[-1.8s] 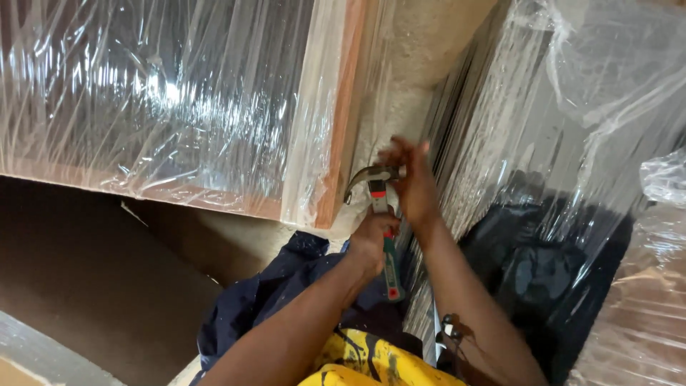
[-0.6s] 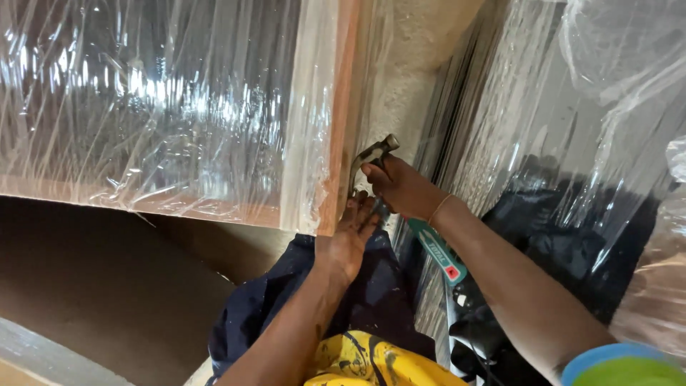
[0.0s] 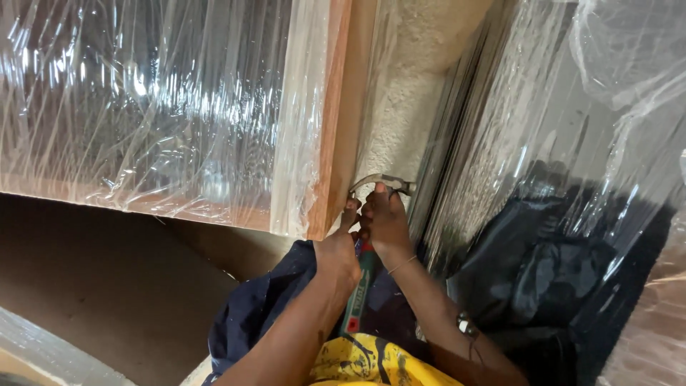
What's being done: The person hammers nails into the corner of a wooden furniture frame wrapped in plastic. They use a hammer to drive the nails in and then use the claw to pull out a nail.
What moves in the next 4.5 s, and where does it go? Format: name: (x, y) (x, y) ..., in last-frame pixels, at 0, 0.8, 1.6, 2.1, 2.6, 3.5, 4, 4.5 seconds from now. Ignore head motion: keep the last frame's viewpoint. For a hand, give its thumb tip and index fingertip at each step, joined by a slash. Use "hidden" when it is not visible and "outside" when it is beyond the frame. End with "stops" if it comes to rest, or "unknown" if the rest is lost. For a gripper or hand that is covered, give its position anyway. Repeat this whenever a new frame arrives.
claw hammer with teal and red handle: (367, 244) (406, 217) (384, 241) (411, 214) (393, 236) (406, 220) (412, 214) (395, 232)
left hand: (352, 194)/(346, 191) (357, 202)/(354, 199) (357, 192)/(362, 202) (354, 199)/(362, 199) (356, 198)/(364, 197) (387, 184)/(385, 188) (389, 174)/(385, 182) (355, 203)/(364, 205)
right hand: (381, 183)/(371, 201) (373, 168)/(372, 183) (384, 175)/(375, 196) (366, 171)/(372, 187) (389, 175)/(379, 188) (375, 202)/(365, 193) (376, 195)/(370, 188) (366, 201)/(369, 190)

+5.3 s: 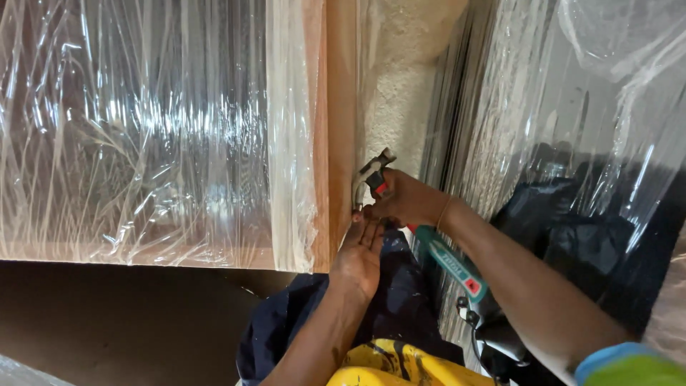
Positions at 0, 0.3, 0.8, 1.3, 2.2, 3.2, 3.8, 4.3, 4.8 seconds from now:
claw hammer with teal and red handle: (415, 227) (413, 229) (417, 233) (423, 218) (462, 321) outside outside outside outside
small round metal cap: hidden hidden hidden hidden (444, 237) outside outside outside outside
thin steel nail: hidden hidden hidden hidden (438, 226) hidden hidden outside outside
left hand: (355, 216)/(363, 208) (356, 216)/(363, 208) (362, 210)/(370, 204) (364, 211)/(368, 203) (455, 244)/(442, 260) outside outside outside outside
right hand: (370, 213)/(375, 207) (360, 216)/(359, 201) (367, 221)/(362, 208) (376, 217)/(371, 205) (485, 237)/(471, 252) outside outside outside outside

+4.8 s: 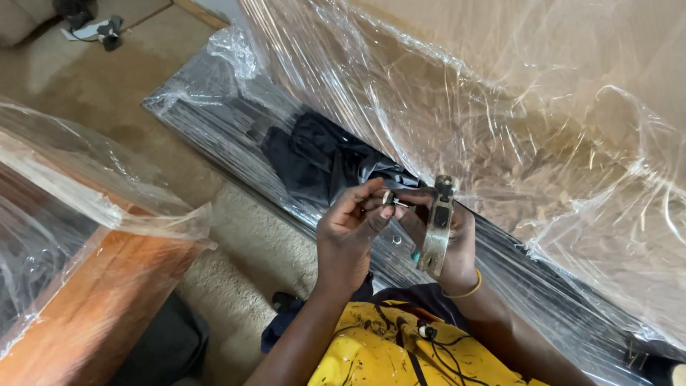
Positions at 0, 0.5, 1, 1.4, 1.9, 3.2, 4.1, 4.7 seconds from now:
claw hammer with teal and red handle: (432, 232) (431, 250) (447, 259) (438, 266) (432, 270) (440, 280) (444, 241) (441, 242)
small round metal cap: (388, 197) (382, 211) (395, 216) hidden hidden hidden (399, 237) (399, 233)
thin steel nail: (401, 204) (393, 219) (402, 230) (393, 220) (383, 208) (383, 227) hidden hidden
left hand: (387, 208)/(378, 182) (375, 216)/(382, 199) (386, 227)/(402, 208) (381, 218)/(405, 232) (375, 217)/(397, 246) (387, 231)/(416, 261) (392, 235)/(395, 242) (392, 249)/(388, 247)
right hand: (395, 208)/(401, 193) (386, 226)/(395, 212) (400, 230)/(414, 210) (401, 233)/(417, 229) (392, 234)/(406, 239) (388, 250)/(405, 233) (423, 238)/(427, 235) (432, 233)/(432, 236)

